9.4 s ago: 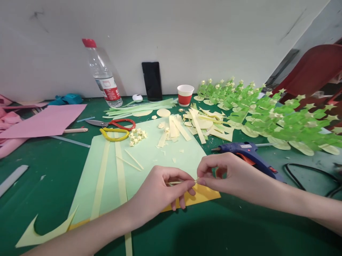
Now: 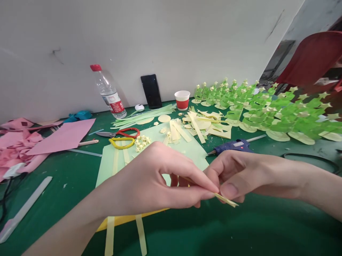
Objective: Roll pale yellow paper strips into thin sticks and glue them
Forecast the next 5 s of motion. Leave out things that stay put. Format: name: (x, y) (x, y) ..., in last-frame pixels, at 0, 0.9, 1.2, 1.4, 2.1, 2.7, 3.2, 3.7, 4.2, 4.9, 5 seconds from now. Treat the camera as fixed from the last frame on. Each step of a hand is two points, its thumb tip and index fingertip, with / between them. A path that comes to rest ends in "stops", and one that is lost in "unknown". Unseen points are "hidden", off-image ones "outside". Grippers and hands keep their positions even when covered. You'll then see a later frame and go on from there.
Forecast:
thin rolled pale yellow paper stick: (214, 193) (209, 201) (208, 201) (208, 201) (207, 205) (207, 210) (205, 208) (203, 204) (197, 173) (205, 166) (207, 171)
left hand: (209, 194)/(222, 204) (212, 203)/(218, 219) (211, 204)/(213, 224) (212, 206)/(209, 225) (211, 208)/(204, 225) (212, 209)/(201, 225) (212, 204)/(197, 228) (207, 199)/(196, 230) (203, 170)/(197, 191) (210, 163)/(202, 186) (216, 170)/(204, 191)
right hand: (221, 202)/(216, 203) (216, 211)/(216, 212) (215, 214)/(219, 217) (213, 215)/(218, 218) (210, 217)/(218, 222) (208, 222)/(216, 226) (208, 222)/(212, 227) (203, 215)/(208, 221) (209, 172)/(209, 188) unknown

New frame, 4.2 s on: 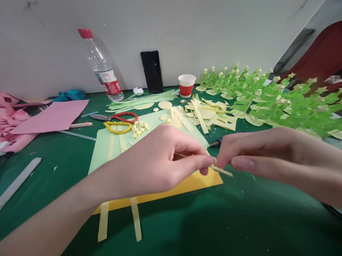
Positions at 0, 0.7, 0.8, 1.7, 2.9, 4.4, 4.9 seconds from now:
thin rolled pale yellow paper stick: (204, 164) (217, 157) (220, 163) (214, 153) (201, 140) (221, 149) (224, 158)
left hand: (213, 161)/(203, 184) (223, 153)/(212, 179) (232, 162)/(214, 185) (228, 146)/(221, 176) (208, 132)/(207, 161) (222, 148)/(230, 180) (223, 154)/(228, 189)

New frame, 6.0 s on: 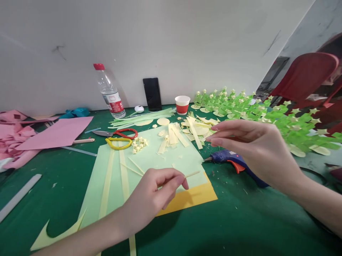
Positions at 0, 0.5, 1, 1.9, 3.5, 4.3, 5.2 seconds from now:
thin rolled pale yellow paper stick: (179, 179) (168, 181) (168, 181) (171, 180) (185, 218) (171, 188) (167, 187)
left hand: (183, 177)/(186, 195) (173, 179)/(178, 192) (173, 179)/(177, 193) (174, 176)/(177, 193) (170, 229)/(174, 229) (166, 198)/(170, 221) (171, 188)/(182, 207)
right hand: (209, 140)/(210, 132) (197, 126)/(196, 124) (192, 128)/(193, 127) (196, 124)/(198, 128) (196, 124)/(197, 126) (195, 125)/(202, 129) (182, 173)/(180, 184)

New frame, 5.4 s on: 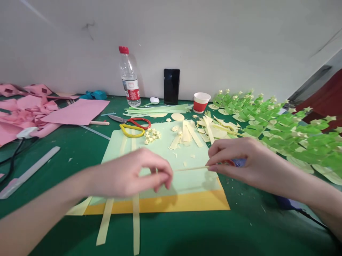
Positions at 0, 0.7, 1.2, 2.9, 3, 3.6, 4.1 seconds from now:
thin rolled pale yellow paper stick: (191, 169) (168, 147) (172, 148) (149, 155) (149, 156) (152, 158) (148, 158)
left hand: (169, 173)/(165, 195) (153, 143)/(154, 148) (157, 144)/(156, 147) (143, 143)/(143, 140) (143, 145)/(142, 143) (147, 155)/(147, 152) (150, 150)/(147, 150)
right hand: (205, 163)/(205, 175) (185, 150)/(183, 157) (190, 151)/(187, 159) (158, 170)/(162, 161) (157, 170)/(162, 161) (161, 163)/(165, 157) (191, 136)/(194, 133)

